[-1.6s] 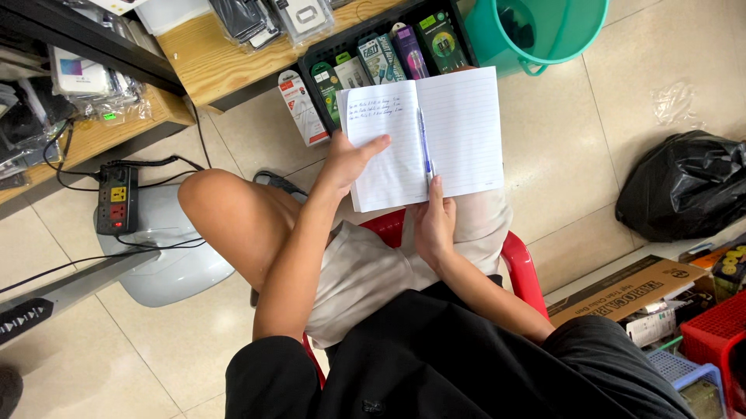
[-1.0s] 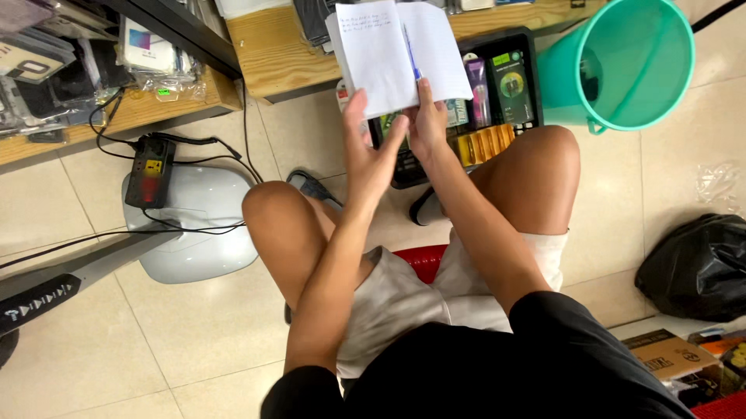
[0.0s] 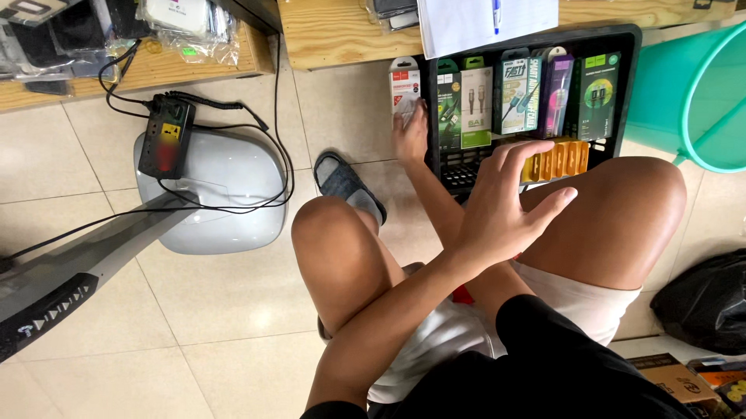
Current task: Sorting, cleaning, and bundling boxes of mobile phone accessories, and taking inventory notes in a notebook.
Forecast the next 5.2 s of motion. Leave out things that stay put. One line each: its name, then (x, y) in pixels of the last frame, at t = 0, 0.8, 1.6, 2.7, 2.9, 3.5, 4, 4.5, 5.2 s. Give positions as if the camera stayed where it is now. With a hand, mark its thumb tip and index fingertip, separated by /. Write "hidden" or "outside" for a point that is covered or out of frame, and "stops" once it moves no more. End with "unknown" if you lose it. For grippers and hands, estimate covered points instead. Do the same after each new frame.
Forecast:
bundle of white and red cable boxes: (406, 93) (390, 108) (529, 148) (622, 170) (607, 172) (613, 174) (583, 170) (621, 198) (615, 207)
left hand: (570, 195)/(549, 140) (572, 186)/(554, 141) (556, 172)/(488, 105) (605, 226)/(565, 117) (597, 213)/(561, 121) (597, 203)/(573, 124) (584, 183)/(545, 98) (626, 227)/(612, 130) (577, 241)/(606, 145)
right hand: (394, 117)/(415, 96) (379, 121)/(417, 106) (526, 179)/(488, 165) (643, 196)/(597, 146) (631, 195)/(586, 146) (612, 196)/(574, 150) (601, 181)/(551, 139) (589, 208)/(608, 154) (567, 251)/(647, 189)

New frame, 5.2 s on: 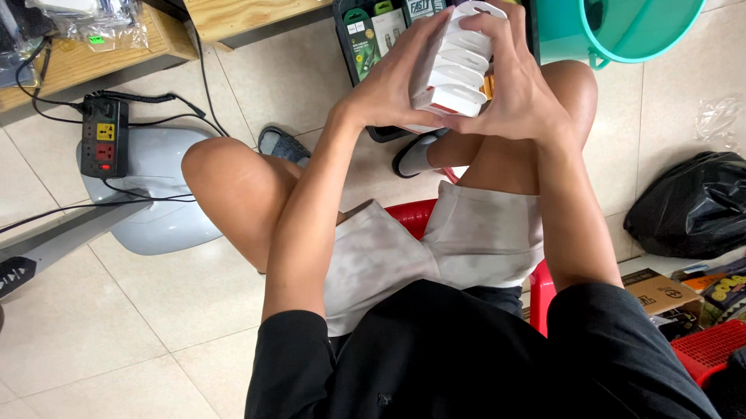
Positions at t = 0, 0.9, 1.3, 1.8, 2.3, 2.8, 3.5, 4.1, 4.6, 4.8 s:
bundle of white and red cable boxes: (456, 64) (426, 84) (428, 95) (419, 97) (418, 104) (423, 103) (422, 107) (425, 108) (434, 103) (436, 99)
left hand: (453, 122)/(442, 13) (417, 113)/(407, 80) (412, 112)/(410, 86) (409, 117)/(402, 95) (407, 122)/(400, 98) (415, 123)/(408, 100) (409, 122)/(405, 101) (406, 126)/(418, 99) (428, 112)/(432, 90) (433, 108)/(433, 88)
right hand: (432, 122)/(461, 27) (403, 106)/(447, 74) (405, 106)/(455, 75) (401, 114)/(441, 82) (408, 115)/(436, 88) (403, 104)/(427, 90) (402, 120)/(431, 97) (408, 127)/(425, 100) (413, 123)/(436, 99) (410, 115)/(441, 94)

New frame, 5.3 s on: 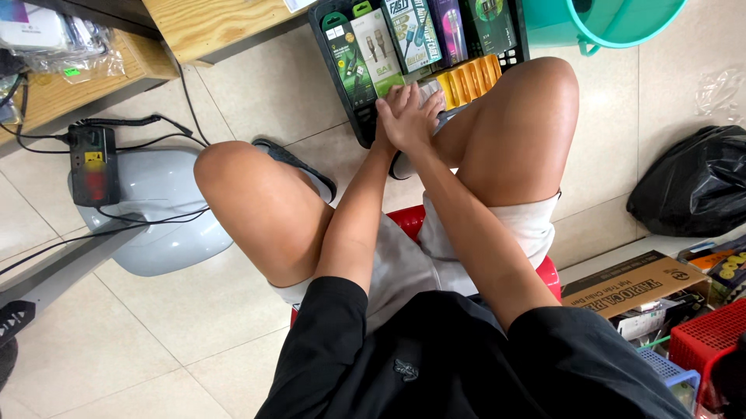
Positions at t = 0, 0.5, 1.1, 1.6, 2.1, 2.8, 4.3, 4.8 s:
bundle of white and red cable boxes: (424, 93) (417, 116) stops
left hand: (427, 110)/(416, 80) (401, 75)/(382, 44) (331, 226)/(293, 203) (295, 208)/(251, 191) (270, 181)/(252, 175) (246, 84)/(249, 95) unknown
right hand: (375, 108)/(418, 83) (506, 127)/(550, 75) (472, 157)/(497, 106) (456, 158)/(457, 127) (466, 107)/(475, 80) outside unknown

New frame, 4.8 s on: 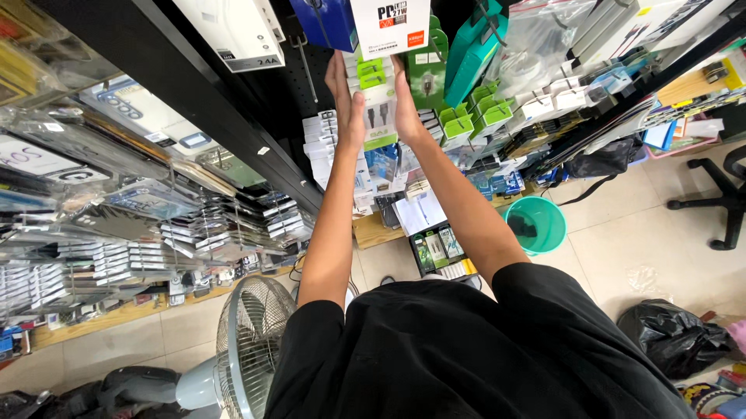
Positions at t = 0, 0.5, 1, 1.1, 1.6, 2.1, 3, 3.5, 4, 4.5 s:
stack of white and green cable boxes: (375, 102) (379, 105) (401, 131) (409, 140) (437, 215) (451, 227) (491, 282) (489, 280) (440, 261) (395, 257)
left hand: (358, 96)/(336, 55) (361, 99)/(340, 61) (396, 162)/(355, 104) (412, 179)/(363, 115) (445, 225)/(405, 176) (454, 219)/(429, 193) (491, 305)/(483, 264) (488, 311)/(479, 273) (436, 273)/(433, 254) (378, 268)/(385, 254)
right hand: (401, 71)/(377, 48) (369, 108)/(385, 52) (399, 158)/(409, 92) (405, 182)/(416, 108) (442, 210)/(450, 160) (460, 223)/(464, 194) (485, 293)/(491, 261) (483, 312)/(489, 278) (455, 302)/(466, 263) (410, 286)/(428, 255)

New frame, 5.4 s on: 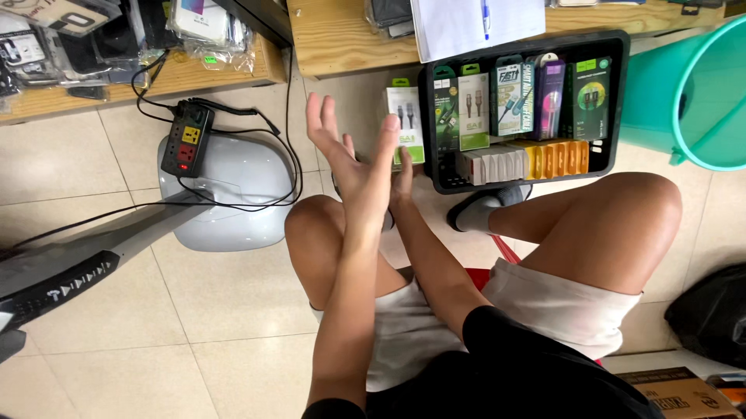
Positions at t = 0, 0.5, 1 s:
stack of white and green cable boxes: (404, 122) (408, 103) (439, 130)
left hand: (395, 120)/(309, 99) (424, 109)/(363, 78) (482, 120)/(433, 93)
right hand: (411, 141)/(387, 148) (402, 137)/(388, 139) (502, 177)/(491, 134)

